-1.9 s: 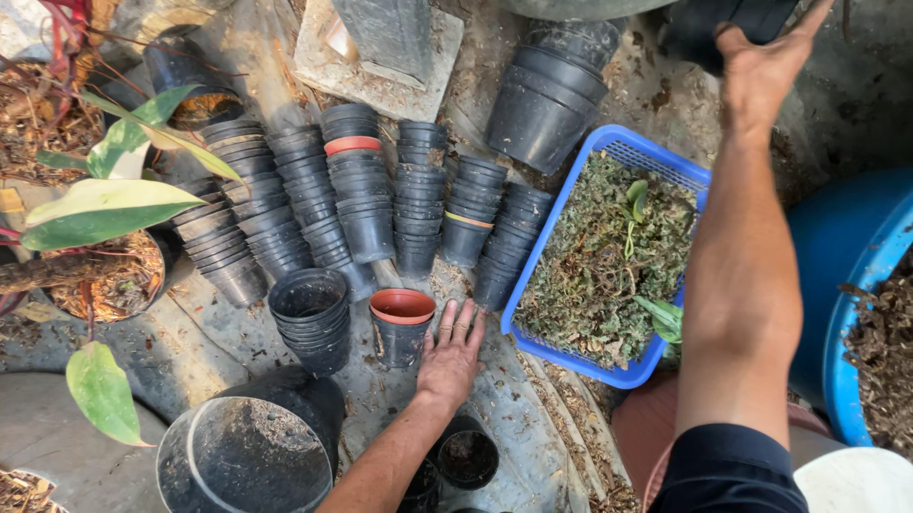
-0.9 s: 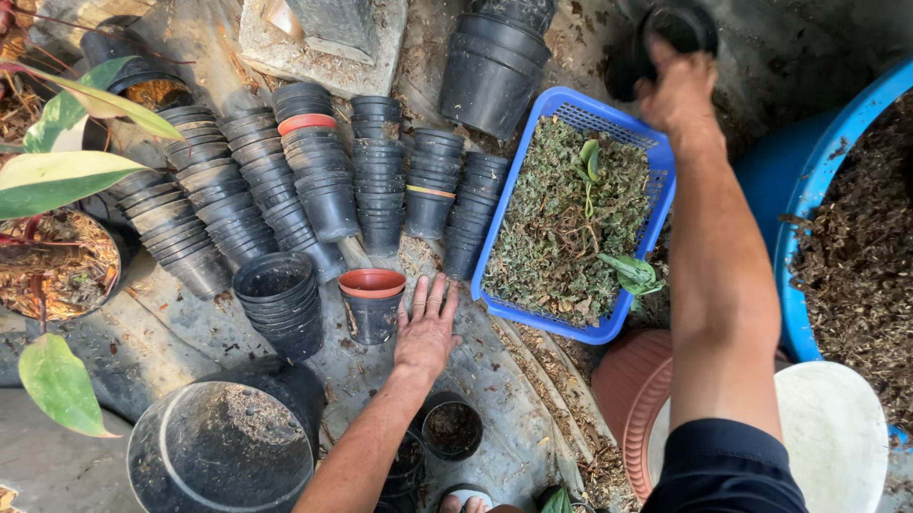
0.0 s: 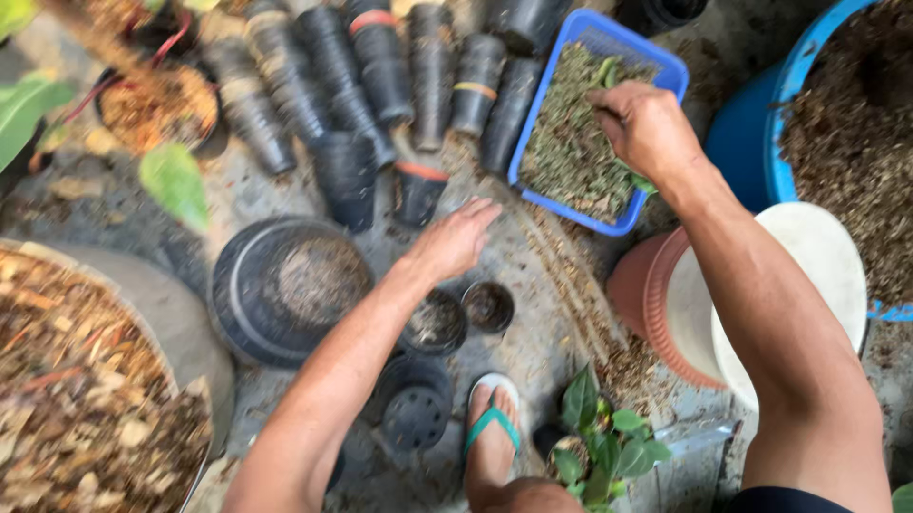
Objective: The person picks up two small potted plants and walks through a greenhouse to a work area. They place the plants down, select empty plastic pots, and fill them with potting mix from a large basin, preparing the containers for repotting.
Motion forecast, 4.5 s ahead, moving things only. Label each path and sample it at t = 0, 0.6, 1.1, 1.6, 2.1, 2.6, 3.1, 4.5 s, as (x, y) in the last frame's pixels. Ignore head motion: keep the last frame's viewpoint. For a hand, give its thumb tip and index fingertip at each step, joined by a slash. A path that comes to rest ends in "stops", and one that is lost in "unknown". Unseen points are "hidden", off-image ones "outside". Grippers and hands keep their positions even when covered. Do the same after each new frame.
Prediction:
black plastic pot with slotted base: (432, 322) (432, 322) (436, 316) (424, 378) outside outside outside outside
left hand: (479, 241)/(494, 208) (364, 386)/(369, 375) (363, 408)/(361, 379) (336, 497)/(319, 446) outside/(266, 482) outside outside (273, 490)/(280, 446)
right hand: (601, 119)/(593, 101) (383, 423)/(386, 389) (460, 360)/(445, 343) (471, 420)/(468, 397) (385, 495)/(371, 486) outside outside outside/(305, 494)

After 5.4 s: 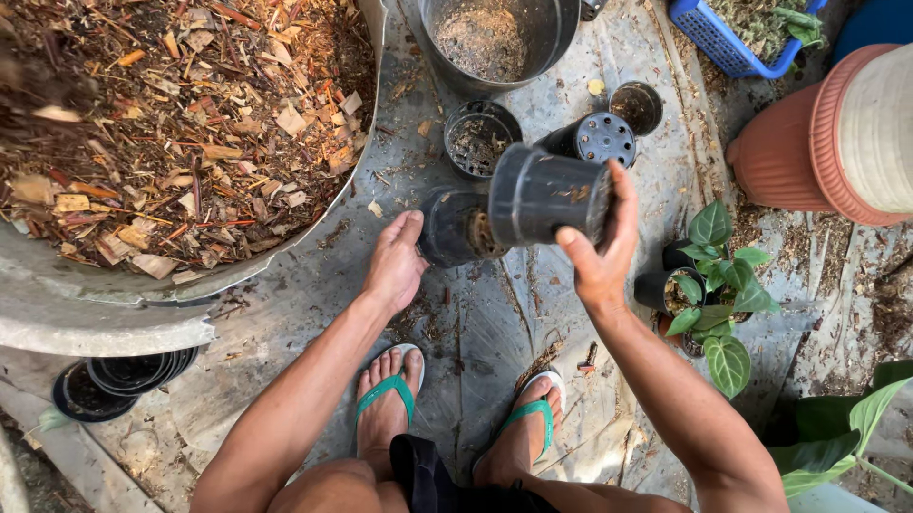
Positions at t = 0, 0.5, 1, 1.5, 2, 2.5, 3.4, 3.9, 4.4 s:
black plastic pot with round drainage holes: (551, 197) (529, 187) (506, 190) (490, 192) (490, 194) (490, 185) (504, 173) (472, 206) (440, 185)
black plastic pot with dirty perforated base: (461, 228) (476, 259) (463, 254) stops
left hand: (415, 214)/(432, 214) (442, 231)/(443, 214) (426, 196)/(453, 185) (433, 184)/(453, 179) (436, 183)/(456, 181) (422, 174)/(447, 168) (513, 251)/(506, 220) (442, 214)/(443, 151) (374, 162)/(413, 152)
right hand: (563, 231)/(613, 160) (525, 244)/(614, 156) (497, 256)/(588, 167) (526, 238)/(543, 164) (535, 211)/(537, 169) (553, 221)/(555, 156) (552, 201)/(559, 164) (509, 222)/(510, 198) (477, 175)/(489, 183)

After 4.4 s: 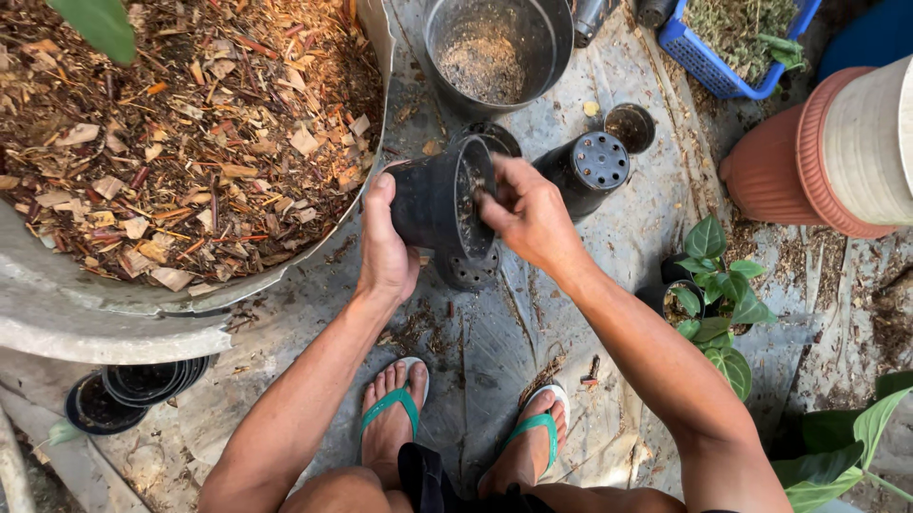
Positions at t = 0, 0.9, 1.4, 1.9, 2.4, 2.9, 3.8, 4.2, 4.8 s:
black plastic pot with round drainage holes: (444, 200) (367, 176) (329, 172) (315, 187) (267, 193) (251, 202) (225, 193) (206, 198) (174, 172)
left hand: (382, 177)/(418, 168) (290, 162)/(317, 136) (253, 158)/(312, 160) (238, 176)/(296, 183) (180, 185)/(215, 165) (171, 176)/(219, 177) (132, 170)/(174, 167) (118, 160)/(168, 177) (72, 165)/(129, 152)
right hand: (479, 189)/(491, 197) (401, 166)/(399, 147) (367, 162)/(359, 124) (327, 143)/(343, 150) (286, 165)/(272, 130) (274, 169)/(265, 141) (247, 155)/(248, 140) (223, 151)/(218, 132) (232, 139)/(244, 156)

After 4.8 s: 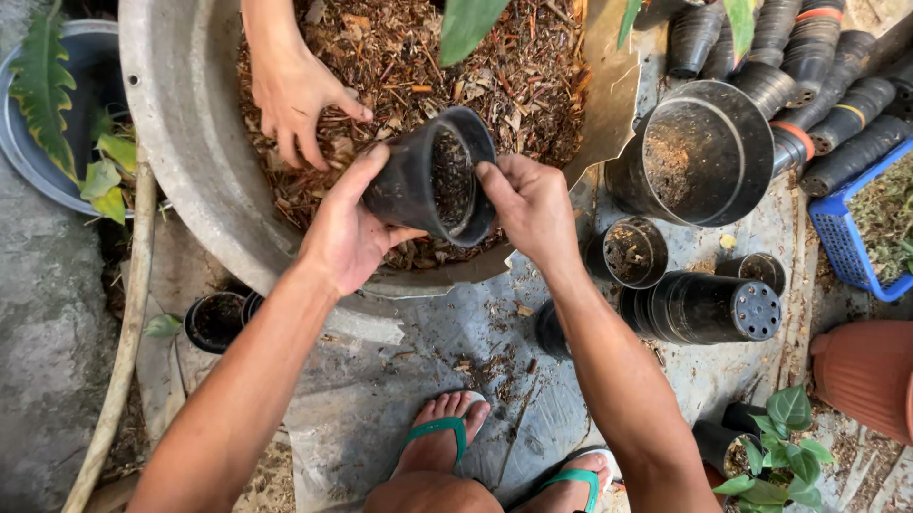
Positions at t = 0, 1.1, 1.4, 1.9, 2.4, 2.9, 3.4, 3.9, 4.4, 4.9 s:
black plastic pot with round drainage holes: (431, 178) (438, 208) (428, 198) (424, 209) (434, 223) (440, 228) (446, 222) (442, 233) (445, 234) (439, 226)
left hand: (379, 149)/(413, 151) (392, 160)/(422, 186) (371, 162)/(400, 146) (373, 167)/(407, 194) (391, 173)/(420, 203) (394, 174)/(427, 207) (399, 177)/(422, 184) (404, 182)/(430, 208) (404, 178)/(434, 196) (395, 181)/(420, 191)
right hand: (483, 168)/(478, 182) (479, 179)/(477, 154) (471, 198)/(465, 188) (472, 197)/(470, 158) (477, 196)/(473, 161) (474, 178)/(474, 168) (476, 174)/(477, 162) (468, 184)/(473, 167) (475, 191)/(477, 165) (476, 192)/(470, 161)

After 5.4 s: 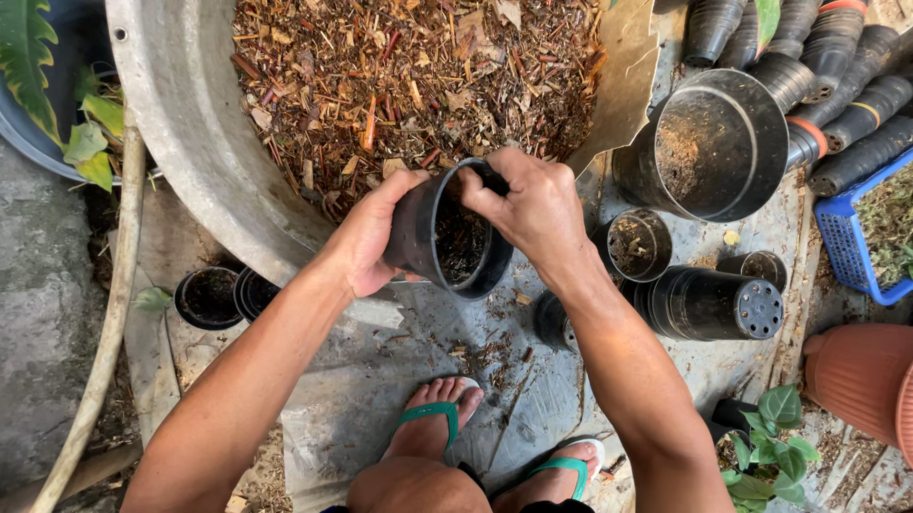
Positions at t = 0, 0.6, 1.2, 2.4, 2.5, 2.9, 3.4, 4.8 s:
black plastic pot with round drainage holes: (449, 228) (451, 220) (455, 221) (442, 206) (439, 197) (450, 204) (454, 193) (453, 185)
left hand: (418, 175)/(438, 196) (430, 160)/(450, 194) (429, 164)/(446, 192) (409, 150)/(425, 163) (408, 147)/(424, 153) (418, 156)/(428, 158) (402, 159)/(415, 148) (391, 188)/(379, 150)
right hand: (473, 180)/(487, 169) (480, 164)/(503, 103) (469, 159)/(505, 100) (485, 160)/(484, 131) (483, 166)/(482, 133) (498, 160)/(479, 132) (479, 133)/(464, 122) (499, 147)/(488, 133)

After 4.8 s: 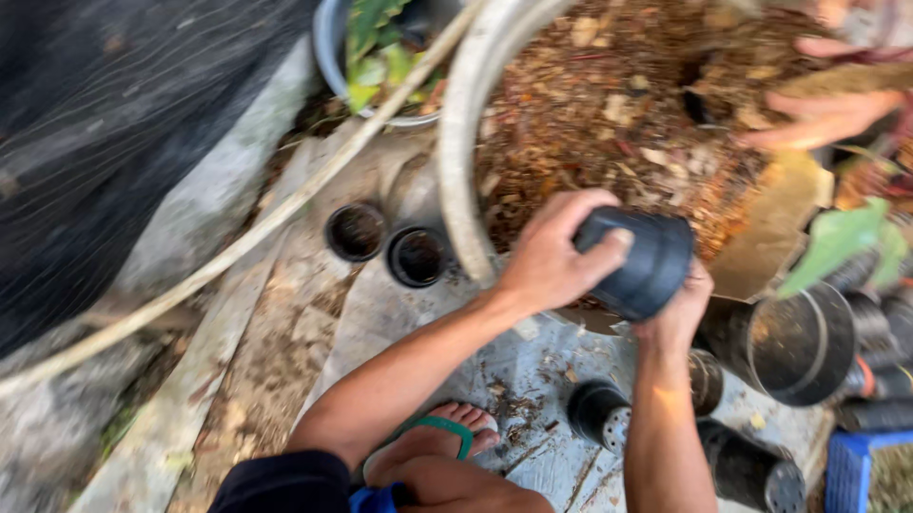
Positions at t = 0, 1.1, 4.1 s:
black plastic pot with round drainage holes: (633, 261) (610, 233) (709, 288)
left hand: (620, 241)/(614, 209) (608, 246)/(587, 166) (670, 315)/(702, 312)
right hand: (668, 252)/(665, 237) (640, 268)/(640, 247) unknown

